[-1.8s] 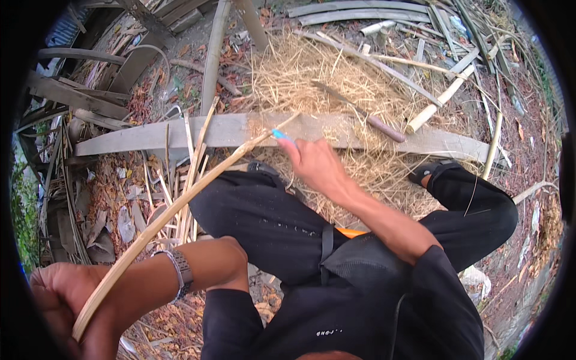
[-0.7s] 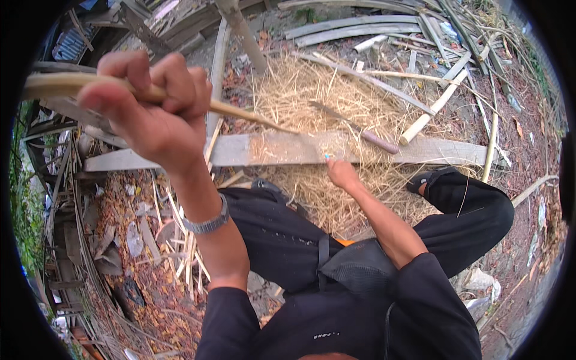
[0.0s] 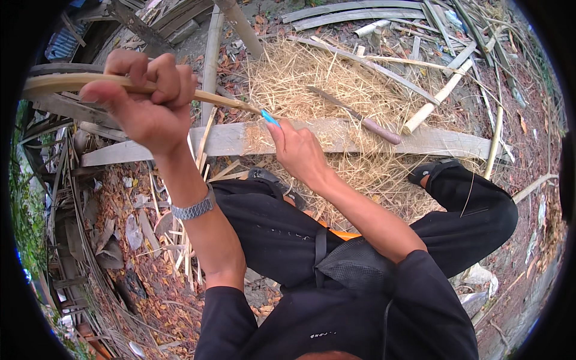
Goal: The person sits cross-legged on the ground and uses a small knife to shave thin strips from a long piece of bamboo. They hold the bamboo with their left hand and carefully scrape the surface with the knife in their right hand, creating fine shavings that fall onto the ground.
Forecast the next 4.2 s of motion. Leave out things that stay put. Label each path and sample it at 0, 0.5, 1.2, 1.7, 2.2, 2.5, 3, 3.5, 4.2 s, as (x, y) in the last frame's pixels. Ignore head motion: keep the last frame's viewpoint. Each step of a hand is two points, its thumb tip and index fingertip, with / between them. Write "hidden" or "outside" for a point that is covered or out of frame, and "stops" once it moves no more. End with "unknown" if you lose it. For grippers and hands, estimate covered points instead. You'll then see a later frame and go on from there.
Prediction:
long thin bamboo strip: (193, 94) (187, 121) (199, 124) (188, 122) (178, 125) (176, 126) (177, 126) (175, 127) (181, 122)
small blue utility knife: (271, 120) (284, 128) (283, 132) (286, 139) (278, 134) (284, 142) (287, 123) (301, 147) (289, 141)
left hand: (70, 98)/(139, 77) (32, 169)/(93, 141) (51, 126)/(83, 153) (31, 156)/(82, 142) (31, 174)/(81, 136) (32, 165)/(81, 138) (34, 157)/(87, 147) (35, 180)/(78, 141) (51, 134)/(86, 135)
right hand: (276, 126)/(285, 139) (286, 135)/(292, 146) (283, 144)/(291, 155) (282, 141)/(295, 148) (280, 141)/(294, 150) (283, 142)/(296, 148) (290, 139)/(296, 149) (302, 133)/(298, 158) (298, 146)/(311, 156)

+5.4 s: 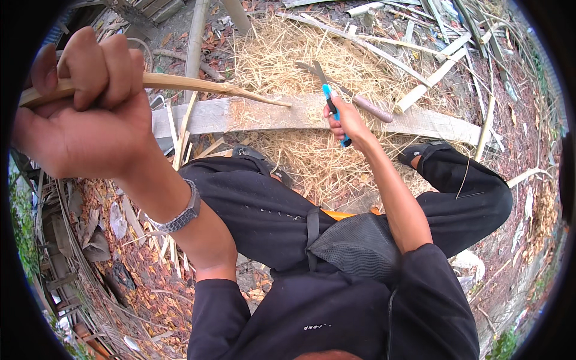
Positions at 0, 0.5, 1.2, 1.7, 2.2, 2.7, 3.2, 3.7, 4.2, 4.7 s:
long thin bamboo strip: (167, 81) (178, 80) (171, 74) (164, 79) (168, 81) (171, 73) (176, 82) (190, 83) (189, 85) (182, 84)
small blue utility knife: (331, 103) (327, 151) stops
machete with wooden handle: (349, 94) (346, 90) (327, 106) (340, 96) (308, 118) (331, 134) (318, 133) (324, 138) stops
right hand: (334, 98)/(327, 117) (350, 107)/(357, 95) (335, 154)/(338, 146) (331, 157)/(336, 156) (332, 160)/(340, 155) (350, 165)/(355, 164) (340, 171)/(342, 170) (343, 174)/(344, 174) (339, 175)/(340, 173) (344, 173)/(346, 171)

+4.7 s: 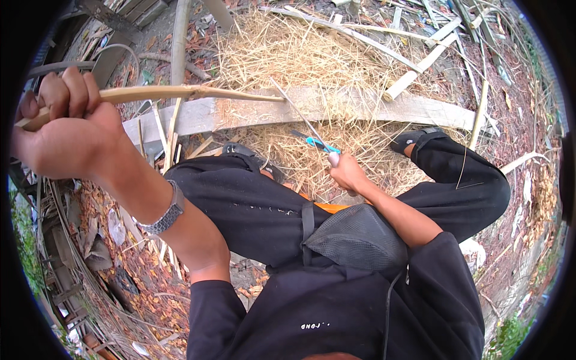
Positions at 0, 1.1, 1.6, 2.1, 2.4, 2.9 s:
machete with wooden handle: (313, 130) (308, 126) (314, 130) (316, 131) (301, 131) (300, 128)
right hand: (334, 165)/(337, 163) (332, 163)/(332, 163) (334, 165)/(336, 165) (334, 168)/(341, 168) (327, 167)/(328, 169) (323, 166)/(323, 168)

